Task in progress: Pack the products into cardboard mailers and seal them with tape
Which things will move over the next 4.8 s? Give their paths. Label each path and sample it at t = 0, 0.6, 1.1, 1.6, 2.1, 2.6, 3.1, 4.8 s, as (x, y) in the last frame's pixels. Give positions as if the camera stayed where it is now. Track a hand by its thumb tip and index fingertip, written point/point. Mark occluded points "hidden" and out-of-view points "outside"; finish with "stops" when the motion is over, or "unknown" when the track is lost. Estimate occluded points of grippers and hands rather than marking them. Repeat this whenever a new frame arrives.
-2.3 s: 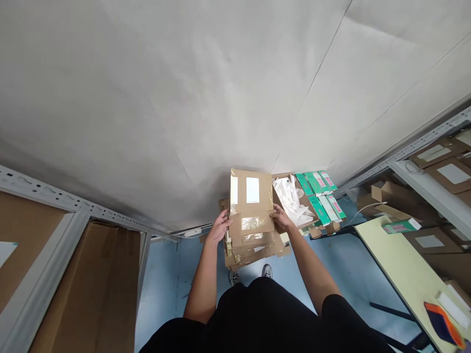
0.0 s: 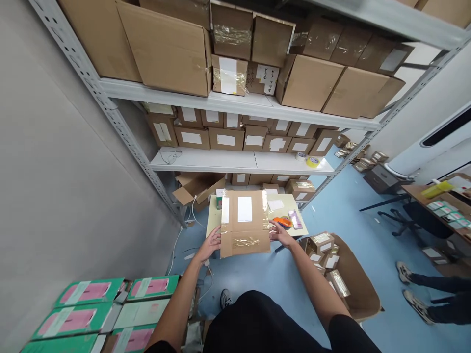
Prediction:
brown cardboard mailer box: (245, 224) (247, 208) (255, 207) (258, 208) (256, 208) (251, 210) (252, 211) (249, 214)
left hand: (223, 245)/(221, 224) (232, 220)/(226, 205) (262, 217)/(246, 206) (249, 194)/(238, 189) (247, 199)/(239, 193) (243, 211)/(234, 202) (238, 207)/(236, 206) (240, 211)/(233, 204)
right hand: (271, 237)/(268, 221) (267, 220)/(264, 210) (261, 230)/(259, 223) (270, 221)/(267, 218) (267, 215)/(268, 208) (264, 215)/(263, 208) (263, 216)/(262, 209) (281, 227)/(280, 220)

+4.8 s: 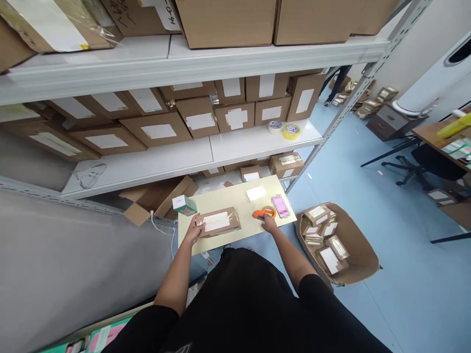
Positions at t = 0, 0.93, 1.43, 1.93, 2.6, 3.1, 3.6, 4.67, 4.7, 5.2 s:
orange and blue tape dispenser: (263, 213) (266, 219) (245, 201) (227, 214) (226, 218) (225, 217) (225, 217) (222, 220) stops
left hand: (206, 222)/(199, 213) (212, 217)/(205, 209) (215, 215)/(208, 207) (216, 216)/(205, 210) (223, 199)/(222, 209) (229, 206)/(223, 207) (229, 205)/(225, 206) (215, 201)/(216, 205) (211, 200)/(214, 204) (194, 203)/(194, 205)
right hand: (262, 224)/(261, 214) (263, 223)/(265, 219) (245, 208)/(247, 203) (229, 219)/(231, 213) (228, 222)/(230, 216) stops

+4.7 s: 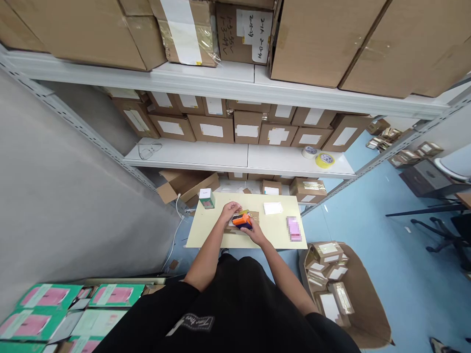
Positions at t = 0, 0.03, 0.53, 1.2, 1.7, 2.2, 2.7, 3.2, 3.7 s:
brown cardboard mailer box: (237, 226) (237, 226) (237, 226) (237, 226) (237, 226) (237, 226) (240, 223) (246, 218) (248, 218)
orange and blue tape dispenser: (242, 221) (242, 221) (243, 217) (243, 217) (238, 220) (238, 218) (238, 219) (278, 219) (269, 225)
left hand: (239, 201)/(238, 205) (237, 200)/(236, 204) (222, 197)/(220, 199) (216, 213)/(214, 217) (218, 220)/(215, 224) unknown

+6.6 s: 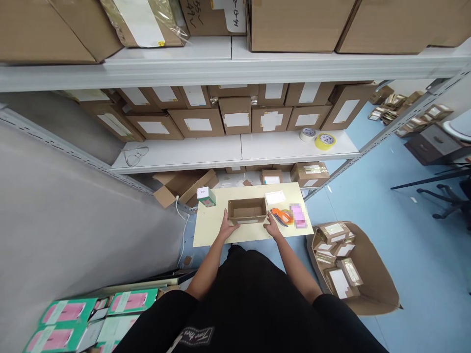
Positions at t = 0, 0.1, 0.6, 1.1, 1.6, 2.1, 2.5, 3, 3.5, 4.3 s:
brown cardboard mailer box: (247, 211) (247, 211) (247, 212) (246, 213) (245, 209) (245, 211) (247, 210) (249, 214) (238, 235) outside
left hand: (240, 223)/(226, 207) (234, 217)/(225, 204) (237, 220)/(233, 211) (239, 229)/(237, 221) (239, 225)/(238, 223) (240, 225)/(239, 222) (241, 228)/(240, 224) (245, 233)/(243, 229) (239, 258)/(235, 256) outside
right hand: (265, 225)/(266, 211) (267, 218)/(267, 206) (254, 220)/(258, 205) (248, 225)/(255, 201) (246, 215)/(255, 194) (250, 200)/(255, 196) (249, 193)/(254, 195) (247, 196)/(253, 186) (235, 218)/(236, 205) outside

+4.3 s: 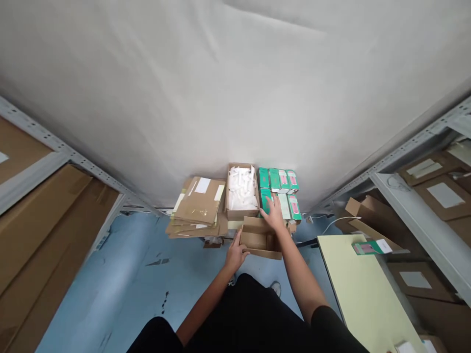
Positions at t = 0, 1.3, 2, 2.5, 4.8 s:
brown cardboard mailer box: (261, 237) (242, 230) (239, 232) (283, 240) (388, 274)
green product carton with white top: (372, 247) (372, 247) (372, 247) (372, 247) (369, 229)
small white packet: hidden (245, 189) (238, 225) (281, 246) hidden
left hand: (248, 253)/(247, 253) (231, 246)/(231, 243) (231, 250)/(230, 248) (267, 255)/(266, 253) (374, 224)/(381, 221)
right hand: (262, 209)/(266, 197) (242, 189)/(241, 189) (245, 225)/(242, 218) (304, 242)/(302, 229) (385, 237)/(385, 236)

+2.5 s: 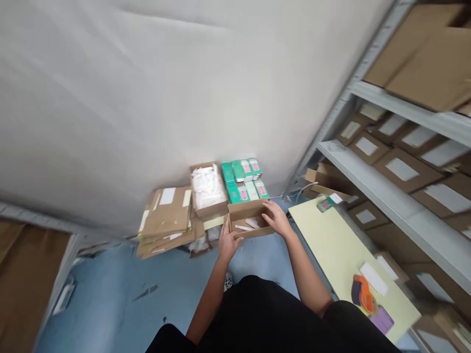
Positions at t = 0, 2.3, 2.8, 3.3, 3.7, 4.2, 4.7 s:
brown cardboard mailer box: (249, 219) (342, 218) (342, 218) (342, 218) (345, 219) (346, 227) (307, 226)
green product carton with white top: (329, 202) (327, 189) (342, 211) (336, 227) (335, 225) (332, 230) (295, 228)
small white packet: (249, 225) hidden (339, 214) hidden hidden hidden hidden
left hand: (241, 238)/(240, 236) (327, 184)/(331, 179) (337, 205)/(341, 198) (331, 219)/(335, 213) (322, 224)/(323, 223) (321, 233)/(321, 231) (288, 239)/(288, 238)
right hand: (265, 214)/(262, 203) (336, 191)/(336, 190) (360, 215)/(367, 218) (366, 232)/(368, 237) (358, 227)/(357, 229) (360, 236)/(362, 231) (317, 222)/(316, 211)

